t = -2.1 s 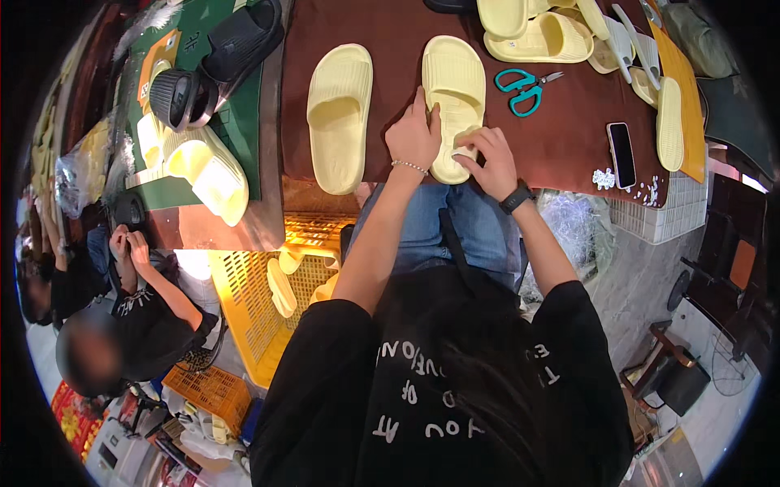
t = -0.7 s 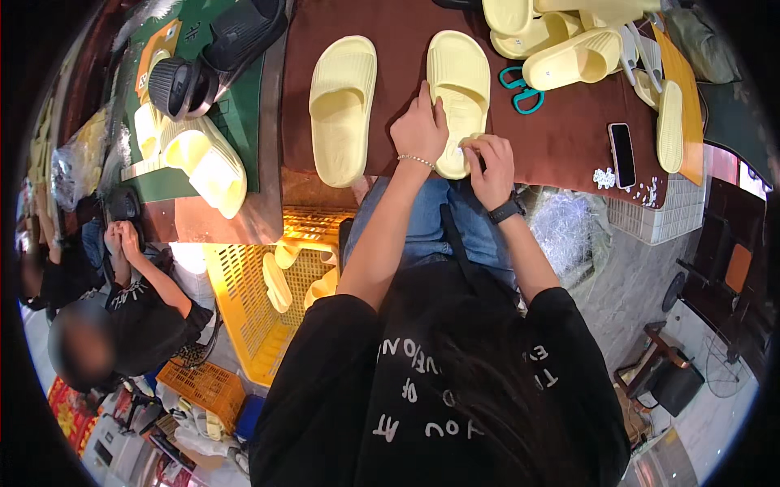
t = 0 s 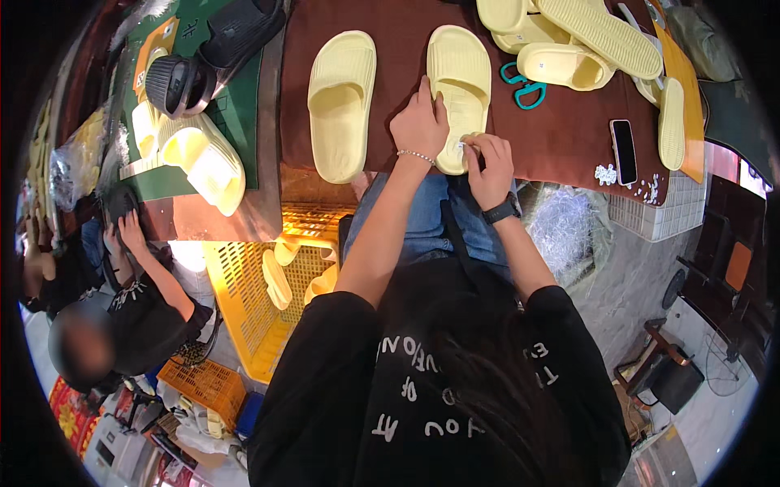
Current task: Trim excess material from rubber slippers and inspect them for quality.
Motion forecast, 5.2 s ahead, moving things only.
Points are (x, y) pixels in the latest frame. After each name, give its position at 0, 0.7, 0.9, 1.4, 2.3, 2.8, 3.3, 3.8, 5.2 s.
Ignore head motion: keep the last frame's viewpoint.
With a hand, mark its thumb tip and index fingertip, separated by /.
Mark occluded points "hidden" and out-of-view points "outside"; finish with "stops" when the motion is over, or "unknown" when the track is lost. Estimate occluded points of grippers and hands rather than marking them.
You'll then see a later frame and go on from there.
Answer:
right hand: (470, 149)/(470, 141) (466, 148)/(469, 140) (462, 145)/(468, 139) (461, 141)/(468, 137) (462, 149)/(466, 138) (464, 141)/(471, 136) (465, 148)/(470, 138) (464, 144)/(471, 138) (474, 135)/(487, 132)

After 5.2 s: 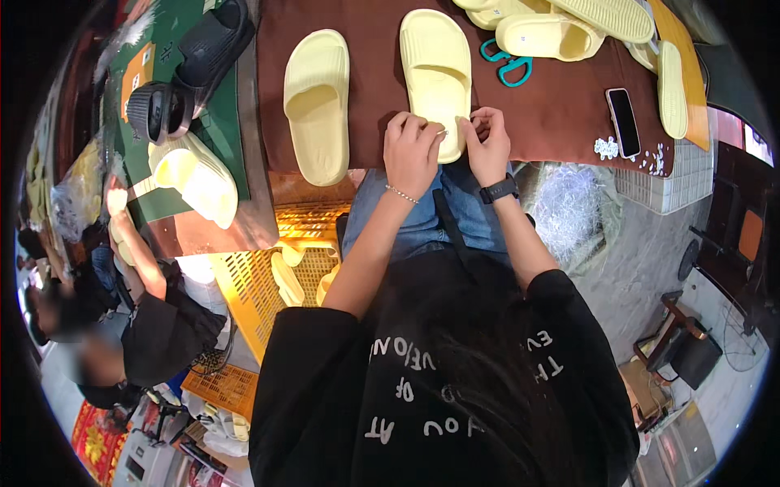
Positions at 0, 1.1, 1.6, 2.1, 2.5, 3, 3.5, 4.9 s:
pale yellow slipper: (436, 83) (435, 84) (434, 83) (434, 84) (435, 83) (434, 84) (427, 85) (363, 149)
small white sticker: (441, 131) (436, 131) (440, 131) (438, 131) (439, 130) (439, 130) hidden (469, 234)
left hand: (442, 137)/(439, 129) (440, 134)/(438, 128) (441, 136)/(442, 128) (440, 136)/(441, 126) (441, 137)/(442, 129) (440, 135)/(441, 126) (422, 128)/(405, 112) (417, 280)/(365, 216)
right hand: (461, 119)/(476, 115) (457, 120)/(473, 116) (458, 119)/(473, 115) (458, 119)/(473, 115) (458, 119)/(473, 115) (458, 119)/(473, 115) (439, 121)/(458, 107) (455, 239)/(479, 229)

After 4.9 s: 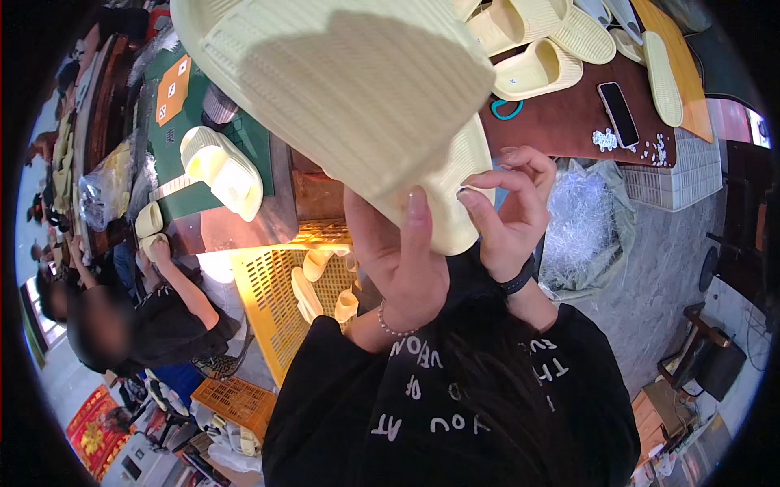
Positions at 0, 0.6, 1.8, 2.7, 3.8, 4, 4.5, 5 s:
pale yellow slipper: (366, 103) (389, 110) (399, 101) (392, 84) (395, 123) (427, 149) (399, 152) (369, 129)
small white sticker: (464, 190) hidden hidden (546, 164) (593, 149) hidden hidden hidden
left hand: (410, 204)/(366, 152) (441, 214)/(385, 157) (438, 201)/(396, 148) (407, 144)/(387, 119) (388, 142)/(385, 130) (384, 168)/(381, 150) (327, 172)/(333, 181) (380, 171)/(379, 163)
right hand: (452, 197)/(472, 182) (465, 190)/(486, 180) (468, 189)/(488, 178) (554, 184)/(544, 169) (591, 147)/(587, 160) (551, 147)/(544, 142) (462, 173)/(461, 180) (411, 164)/(400, 173)

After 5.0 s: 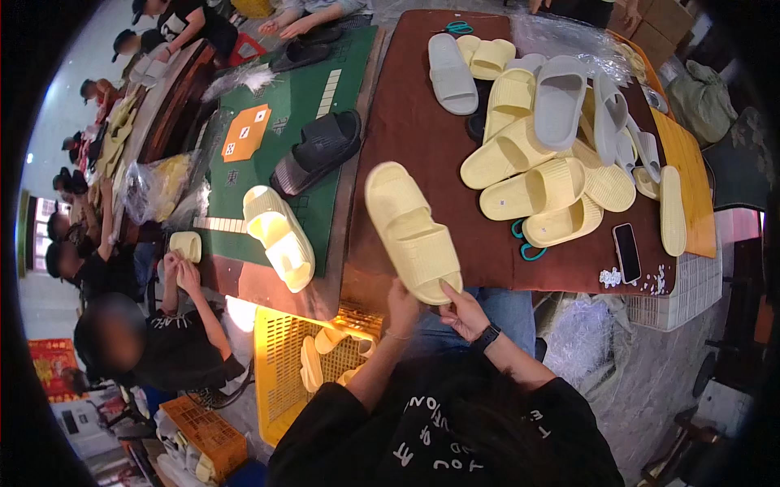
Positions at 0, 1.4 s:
pale yellow slipper: (420, 247) (279, 239)
pale yellow slipper: (400, 217) (268, 230)
teal-handled scissors: (528, 241) (590, 265)
pale yellow slipper: (533, 190) (491, 237)
left hand: (418, 281)/(418, 273) (459, 255)/(451, 252)
right hand: (447, 284)/(436, 289) (585, 270)/(603, 269)

